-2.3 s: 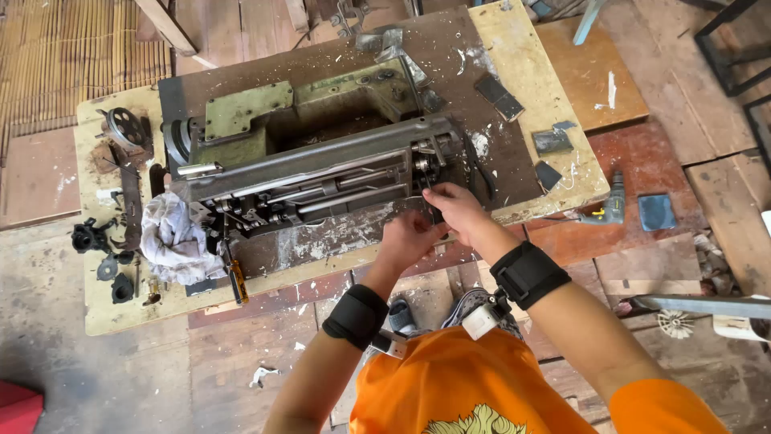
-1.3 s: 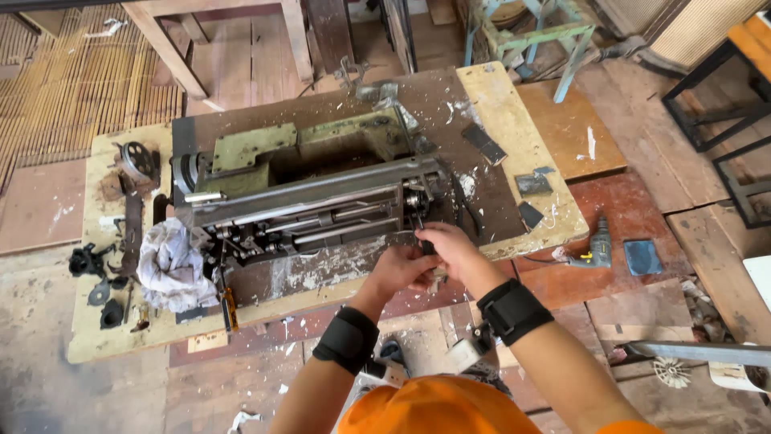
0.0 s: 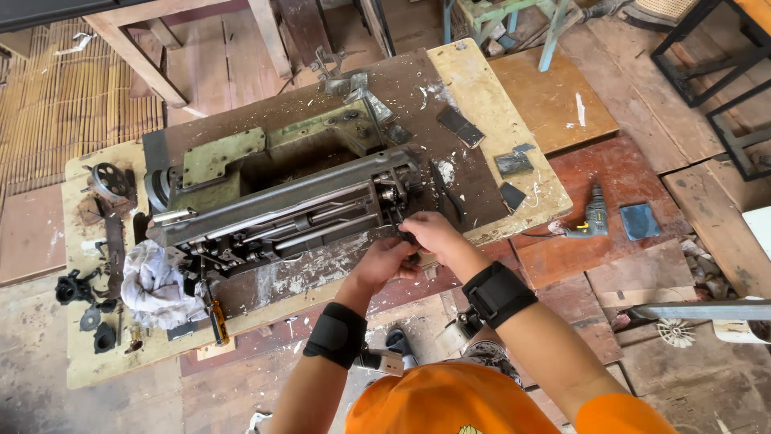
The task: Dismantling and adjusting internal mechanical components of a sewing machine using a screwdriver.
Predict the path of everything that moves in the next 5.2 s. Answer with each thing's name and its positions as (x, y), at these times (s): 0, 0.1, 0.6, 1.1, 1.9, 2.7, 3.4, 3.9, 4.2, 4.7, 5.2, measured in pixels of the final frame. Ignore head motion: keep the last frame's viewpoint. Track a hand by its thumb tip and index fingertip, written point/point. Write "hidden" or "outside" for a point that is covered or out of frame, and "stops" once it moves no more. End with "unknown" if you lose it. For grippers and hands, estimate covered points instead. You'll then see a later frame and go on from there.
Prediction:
black-handled screwdriver: (407, 237) (408, 237) (406, 237) (405, 236) (405, 232) (351, 245) (360, 234) stops
black long-nose pliers: (443, 190) (443, 190) (443, 190) (443, 190) (443, 190) (432, 179) (410, 215) (406, 214) (407, 214) (406, 209) (404, 205)
left hand: (413, 245)/(418, 252) (421, 250)/(417, 256) (414, 251)/(419, 253) (421, 248)/(415, 256) (411, 243)/(414, 249) (341, 258)/(344, 244) (347, 243)/(346, 239) stops
right hand: (404, 223)/(402, 228) (400, 226)/(404, 227) (404, 224)/(402, 230) (402, 221)/(399, 225) (405, 218)/(401, 221) (430, 207)/(442, 189) (422, 221)/(427, 231) (416, 218)/(422, 228) (416, 216)/(423, 227) (416, 211)/(425, 222) (411, 203)/(419, 216)

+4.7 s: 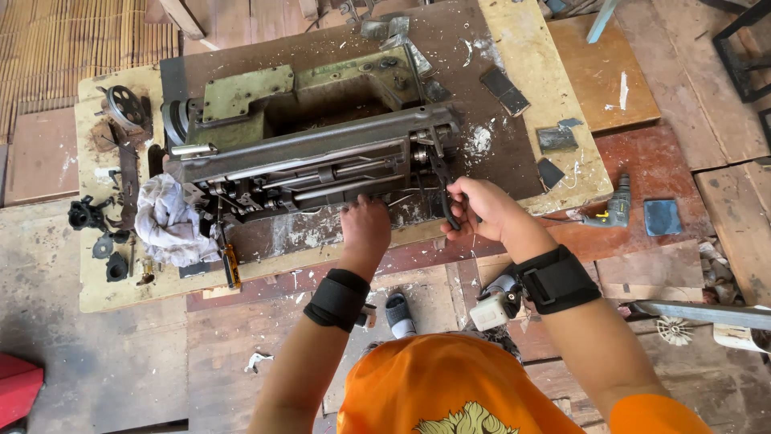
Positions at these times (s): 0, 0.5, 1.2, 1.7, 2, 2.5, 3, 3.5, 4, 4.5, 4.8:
black-handled screwdriver: (390, 205) (390, 205) (389, 204) (391, 203) (390, 204) (390, 205) (390, 206) (390, 207) (416, 215) (429, 207) (434, 205)
black long-nose pliers: (445, 183) (442, 179) (447, 181) (438, 203) (439, 201) (437, 203) (439, 200) (449, 198) (478, 173) (483, 176) (483, 176)
left hand: (375, 215)/(373, 213) (377, 215)/(374, 213) (378, 214)/(372, 211) (379, 213)/(373, 212) (380, 214)/(373, 211) (379, 213)/(373, 212) (381, 214)/(373, 212) (376, 213)/(374, 211) (417, 223)/(408, 225) (431, 215)/(427, 214) (445, 225)/(430, 212)
right hand: (453, 186)/(462, 200) (449, 178)/(456, 192) (454, 173)/(464, 189) (441, 204)/(443, 216) (440, 200)/(442, 211) (439, 202)/(439, 212) (441, 200)/(440, 210) (455, 212)/(456, 224) (471, 189)/(488, 181) (426, 195)/(430, 195) (429, 191)/(429, 193)

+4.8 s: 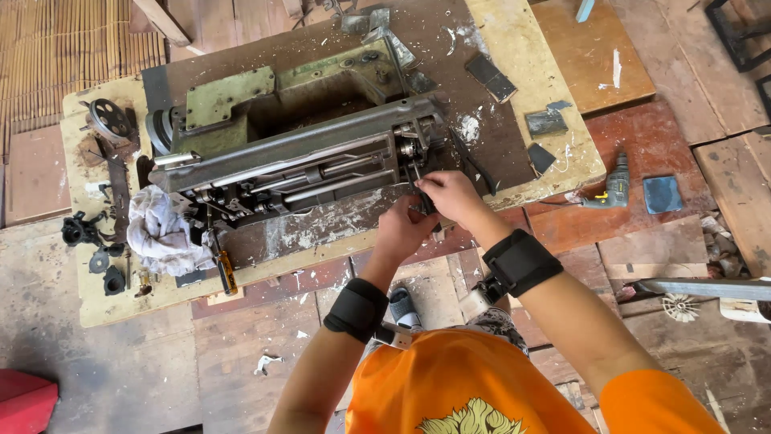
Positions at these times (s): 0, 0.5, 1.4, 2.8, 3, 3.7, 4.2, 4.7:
left hand: (437, 217)/(422, 205) (435, 215)/(421, 208) (443, 222)/(430, 225) (440, 223)/(433, 224) (443, 222)/(435, 227) (440, 220)/(433, 226) (437, 215)/(430, 225) (429, 213)/(434, 219)

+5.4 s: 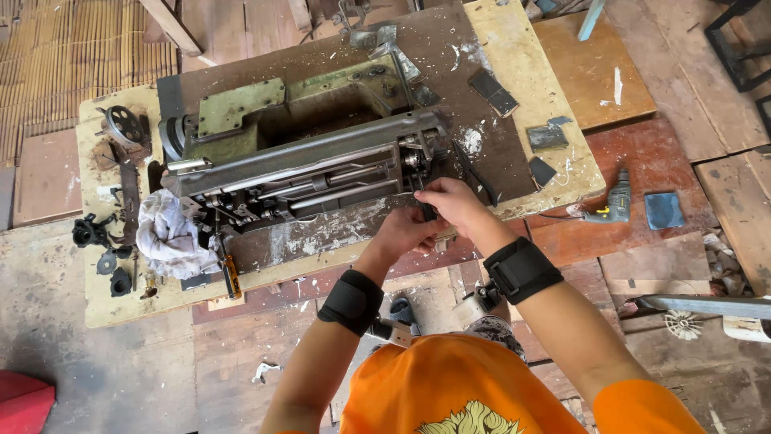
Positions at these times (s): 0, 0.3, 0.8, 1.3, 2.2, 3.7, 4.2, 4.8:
black-handled screwdriver: (426, 207) (426, 203) (438, 208) (440, 178) (439, 171) (439, 184) stops
left hand: (445, 223)/(431, 231) (437, 220)/(443, 224) (436, 228)/(424, 214) (438, 205)/(408, 164) (432, 204)/(407, 165) (427, 99)/(389, 122) stops
right hand: (418, 192)/(422, 196) (423, 188)/(422, 198) (427, 192)/(429, 199) (439, 185)/(443, 175) (445, 178)/(440, 166) (433, 186)/(438, 183) stops

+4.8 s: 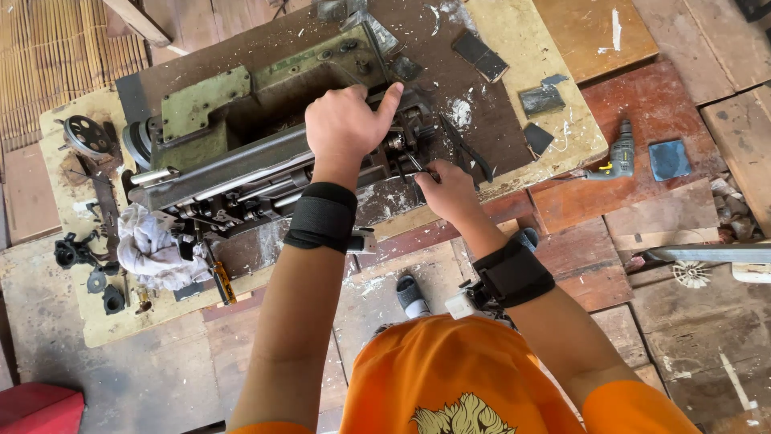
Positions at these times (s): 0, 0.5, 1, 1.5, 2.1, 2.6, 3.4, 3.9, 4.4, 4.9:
black-handled screwdriver: (428, 172) (428, 175) (429, 176) (428, 176) (429, 176) (428, 176) (424, 190) (419, 190) (424, 193) (429, 185)

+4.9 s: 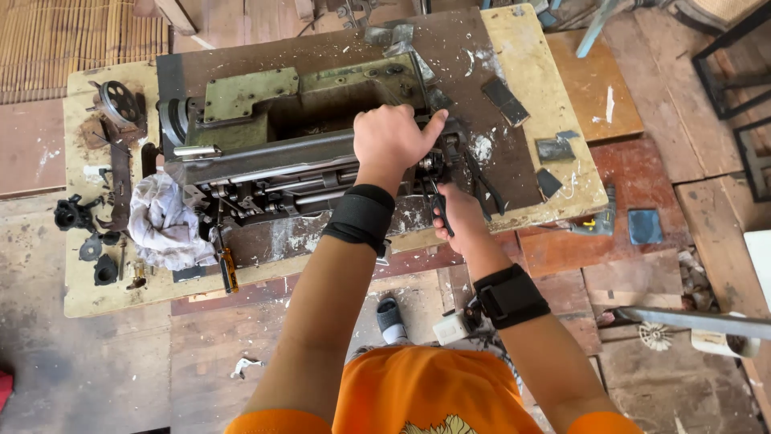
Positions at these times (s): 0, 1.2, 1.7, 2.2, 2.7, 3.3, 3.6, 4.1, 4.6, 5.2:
right hand: (442, 185)/(442, 203) (430, 192)/(432, 203) (426, 197)/(430, 207) (430, 195)/(431, 206) (430, 199)/(428, 213) (437, 197)/(425, 217) (431, 200)/(434, 212) (436, 199)/(427, 215) (437, 212)/(438, 219) (467, 197)/(482, 187)

